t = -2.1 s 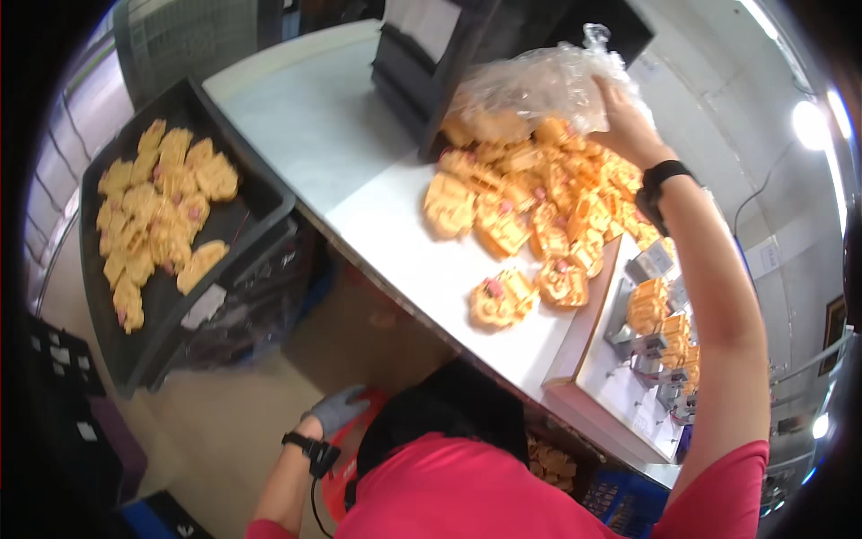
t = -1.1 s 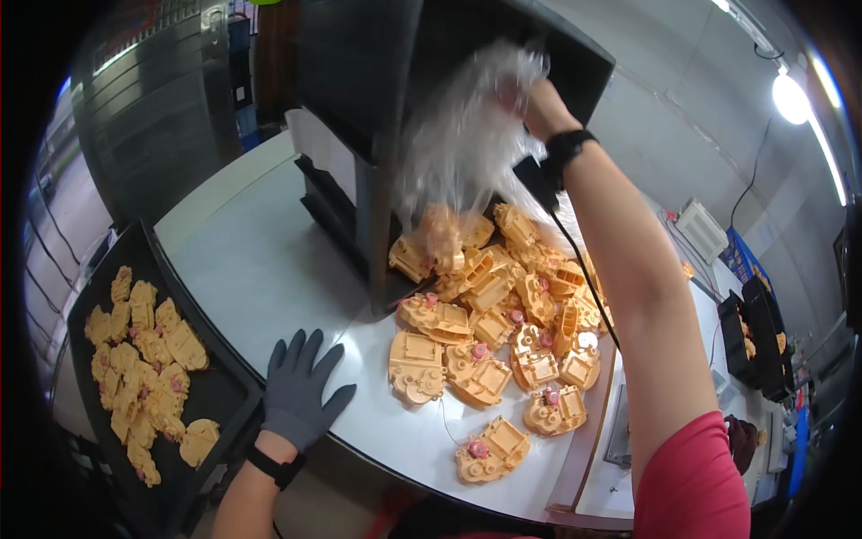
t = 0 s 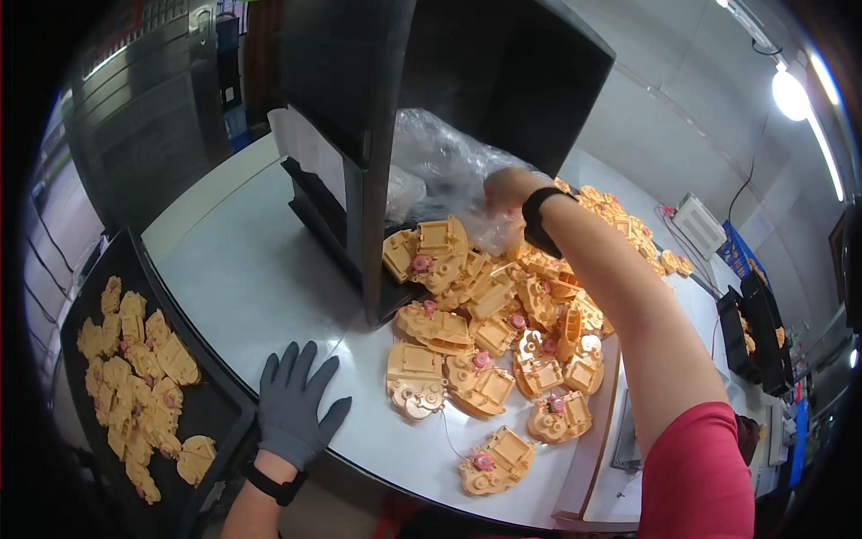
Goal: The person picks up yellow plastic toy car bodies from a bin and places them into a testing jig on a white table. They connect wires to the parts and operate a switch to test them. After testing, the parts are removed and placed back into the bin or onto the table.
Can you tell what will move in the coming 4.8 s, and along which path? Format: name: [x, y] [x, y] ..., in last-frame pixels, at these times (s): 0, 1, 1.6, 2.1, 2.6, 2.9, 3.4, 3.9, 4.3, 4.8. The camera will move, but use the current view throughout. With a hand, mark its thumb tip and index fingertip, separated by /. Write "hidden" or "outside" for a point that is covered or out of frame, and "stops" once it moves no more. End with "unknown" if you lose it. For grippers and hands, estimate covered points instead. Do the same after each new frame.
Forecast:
clear plastic bag: [451, 172] [397, 220] [397, 220] [397, 220] hidden hidden hidden hidden hidden hidden
left hand: [342, 401]/[329, 361] [328, 380]/[321, 344] [373, 414]/[347, 369] [379, 409]/[359, 365] [387, 415]/[367, 373] [385, 414]/[366, 372] unknown
right hand: [490, 213]/[497, 205] [670, 256]/[677, 242] outside outside outside outside outside unknown

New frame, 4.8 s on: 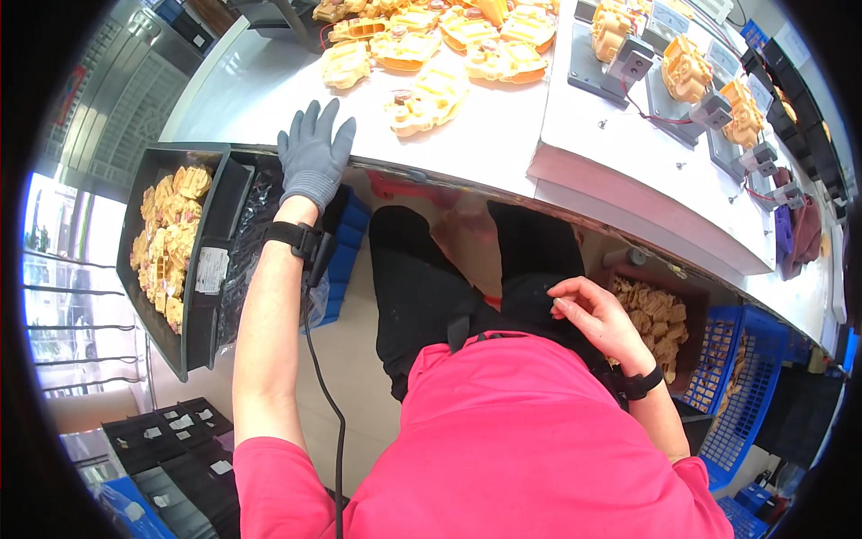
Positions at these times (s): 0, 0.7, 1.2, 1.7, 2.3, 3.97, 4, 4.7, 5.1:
right hand: [561, 301]/[553, 295] [558, 302]/[551, 297] [558, 302]/[550, 296] [557, 301]/[550, 296] [557, 303]/[550, 299] [555, 302]/[548, 296] [555, 302]/[548, 296] [560, 301]/[554, 292] [559, 209]/[567, 198]

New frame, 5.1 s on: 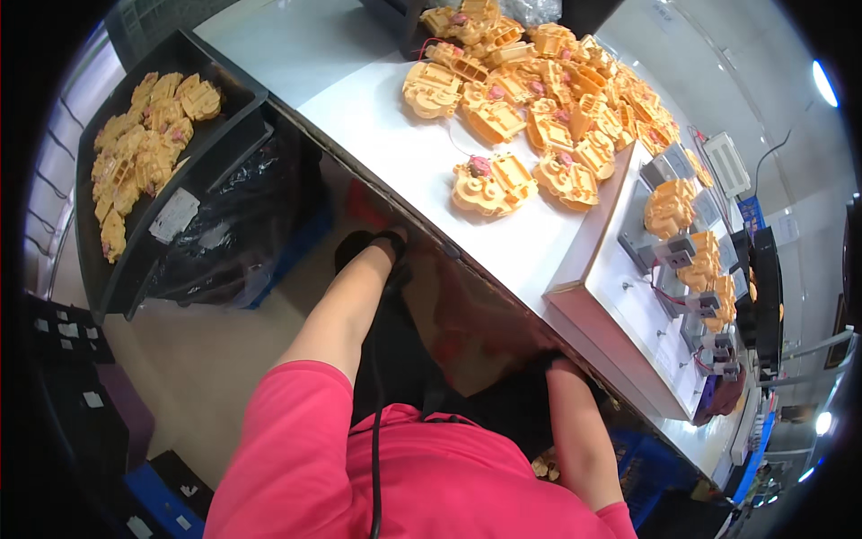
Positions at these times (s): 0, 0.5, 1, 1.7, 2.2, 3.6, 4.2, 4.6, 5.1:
left hand: [418, 243]/[419, 231] [438, 273]/[437, 261] [440, 280]/[439, 269] [451, 279]/[456, 272] [442, 324]/[441, 283] [513, 255]/[564, 233] [564, 284]/[591, 252] [568, 295]/[585, 262] [584, 305]/[604, 283]
right hand: [521, 308]/[530, 300] [514, 294]/[526, 284] [509, 297]/[526, 283] [471, 302]/[489, 274] [429, 383]/[438, 309] [678, 390]/[685, 380] [666, 368]/[682, 355] [644, 343]/[651, 339] [653, 342]/[656, 339]

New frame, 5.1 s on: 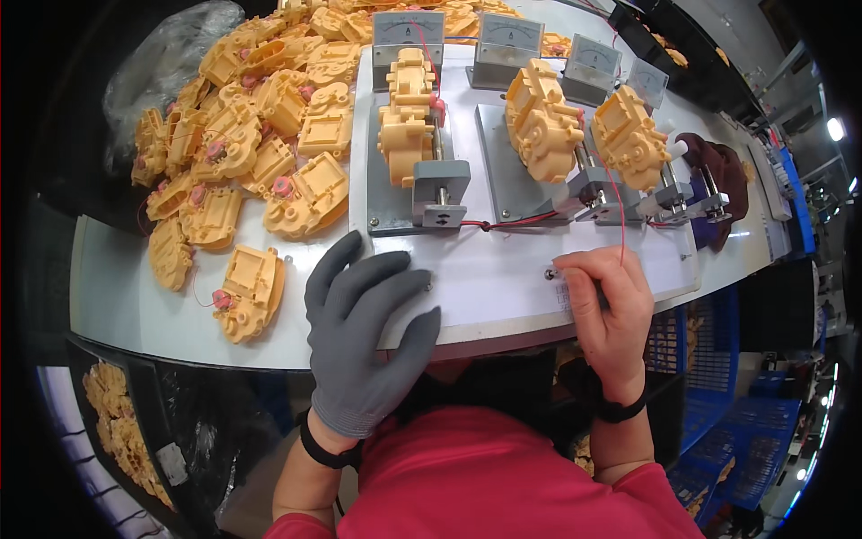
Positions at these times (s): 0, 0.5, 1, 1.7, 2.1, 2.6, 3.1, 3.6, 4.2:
left hand: [422, 318]/[420, 281] [395, 297]/[397, 279] [386, 292]/[386, 280] [367, 283]/[366, 273] [379, 292]/[375, 275] [444, 303]/[435, 284] [477, 294]/[461, 276] [469, 291]/[458, 275] [442, 301]/[440, 281]
right hand: [564, 272]/[565, 267] [553, 275]/[559, 271] [538, 275]/[553, 276] [538, 270]/[548, 265] [540, 268]/[551, 264] [577, 276]/[575, 268] [604, 257]/[607, 245] [598, 248]/[598, 247] [582, 269]/[578, 262]

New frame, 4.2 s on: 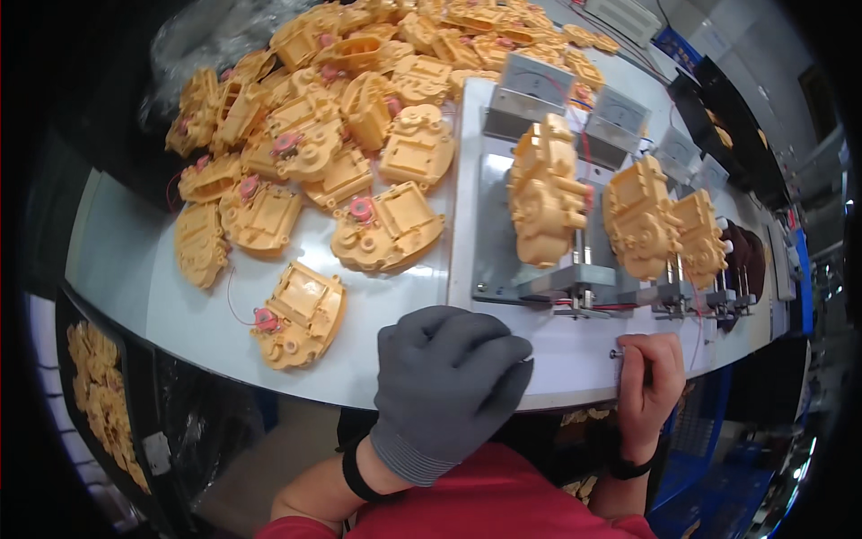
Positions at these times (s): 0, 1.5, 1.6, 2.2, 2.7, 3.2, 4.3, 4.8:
yellow plastic toy car body: [544, 190] [544, 190] [544, 190] [544, 190] [520, 144] [623, 442] hidden hidden
left hand: [513, 364]/[522, 349] [493, 336]/[486, 320] [493, 335]/[485, 319] [488, 347]/[486, 326] [543, 171]/[510, 73] [573, 455]/[638, 388] [431, 375]/[440, 323] [379, 377]/[386, 323]
right hand: [629, 347]/[628, 341] [534, 363]/[591, 287] [534, 363]/[591, 287] [528, 363]/[577, 279] [507, 382]/[537, 309] [621, 457]/[622, 375] [613, 375]/[624, 353] [586, 363]/[601, 354]

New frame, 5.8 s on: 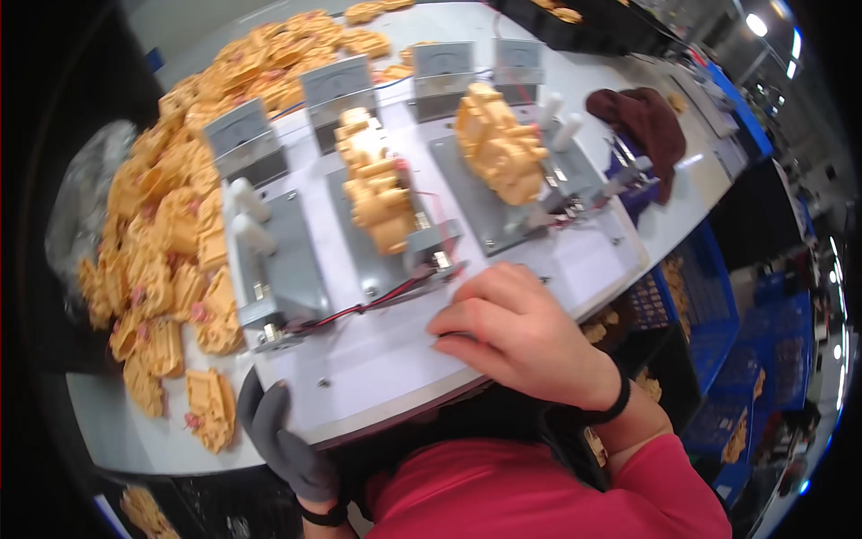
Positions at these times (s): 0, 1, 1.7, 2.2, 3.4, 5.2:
left hand: [285, 433]/[272, 386] [305, 415]/[297, 381] [320, 417]/[307, 374] [321, 415]/[303, 374] [318, 416]/[307, 370] [293, 438]/[287, 392]
right hand: [446, 345]/[444, 329] [472, 337]/[469, 326] [488, 329]/[481, 316] [490, 322]/[480, 311] [483, 307]/[487, 301] [453, 350]/[461, 337]

